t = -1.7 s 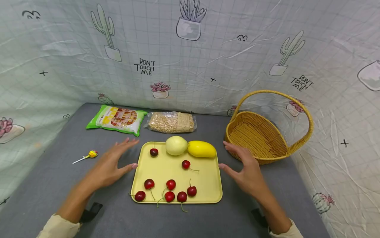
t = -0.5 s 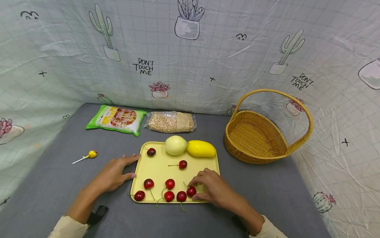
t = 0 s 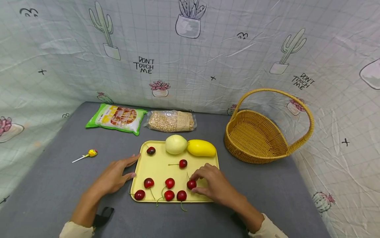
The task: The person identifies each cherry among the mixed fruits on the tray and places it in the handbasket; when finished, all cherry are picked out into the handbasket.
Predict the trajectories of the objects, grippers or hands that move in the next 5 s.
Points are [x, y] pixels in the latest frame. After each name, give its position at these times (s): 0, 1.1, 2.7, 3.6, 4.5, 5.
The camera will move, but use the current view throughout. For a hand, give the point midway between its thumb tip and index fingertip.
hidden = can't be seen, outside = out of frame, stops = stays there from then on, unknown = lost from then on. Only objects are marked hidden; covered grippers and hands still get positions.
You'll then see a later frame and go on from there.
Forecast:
dark red cherry: [192, 184] [217, 147] [237, 126] [234, 135] stops
right hand: [190, 188] [216, 150] [236, 127] [233, 136] [238, 123] [225, 135]

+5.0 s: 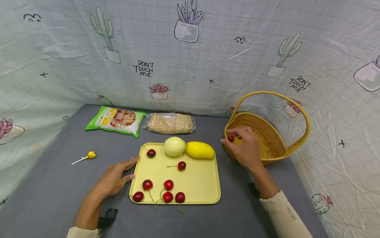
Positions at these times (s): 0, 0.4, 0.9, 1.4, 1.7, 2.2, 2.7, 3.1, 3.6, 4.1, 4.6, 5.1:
red cherry: [182, 166] [182, 166] [182, 166] [181, 166] [181, 167] [182, 168] [186, 158] [196, 146] [214, 131] [229, 122] [239, 120] [239, 124]
right hand: [223, 137] [206, 151] [188, 164] [179, 170] [179, 170] [180, 171] [184, 160] [193, 148] [211, 132] [228, 123] [237, 120] [238, 123]

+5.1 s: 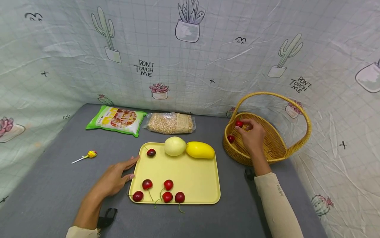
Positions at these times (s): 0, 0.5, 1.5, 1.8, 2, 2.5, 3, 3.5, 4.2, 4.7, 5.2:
red cherry: [239, 124] [238, 131] [235, 136] stops
dark red cherry: [180, 198] [180, 198] [180, 198] [180, 198] [180, 198] [180, 198] [180, 198] [180, 198] [179, 197] [184, 188] [194, 166]
right hand: [238, 124] [237, 131] [237, 130] [238, 123] [238, 121] [223, 137] [199, 173] [185, 195] [175, 203] [180, 192] [190, 170]

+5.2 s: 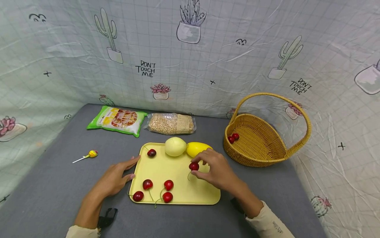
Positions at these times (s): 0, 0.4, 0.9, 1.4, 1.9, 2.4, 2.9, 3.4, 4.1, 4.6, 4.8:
dark red cherry: [194, 166] [205, 151] [222, 134] [235, 125] [241, 122] [241, 122] [242, 129] [240, 133] stops
right hand: [190, 170] [202, 153] [220, 135] [234, 125] [241, 121] [241, 121] [241, 129] [240, 131] [246, 117] [232, 124] [221, 131]

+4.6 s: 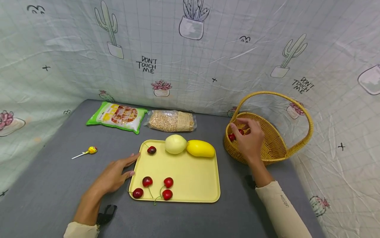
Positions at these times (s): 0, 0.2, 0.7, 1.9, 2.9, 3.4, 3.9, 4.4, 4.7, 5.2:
bright red cherry: [167, 194] [167, 194] [167, 194] [168, 194] [183, 161] [197, 146] [217, 133] [235, 126] [244, 122] [248, 121]
right hand: [233, 122] [223, 130] [193, 162] [165, 199] [180, 163] [195, 147] [215, 134] [234, 125] [242, 122] [247, 120]

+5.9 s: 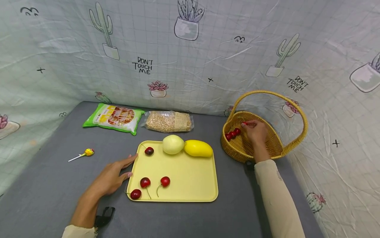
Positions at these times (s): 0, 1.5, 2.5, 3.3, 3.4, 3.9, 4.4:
right hand: [243, 124] [249, 110] [202, 140] [171, 178] [168, 180] [163, 188] [166, 185]

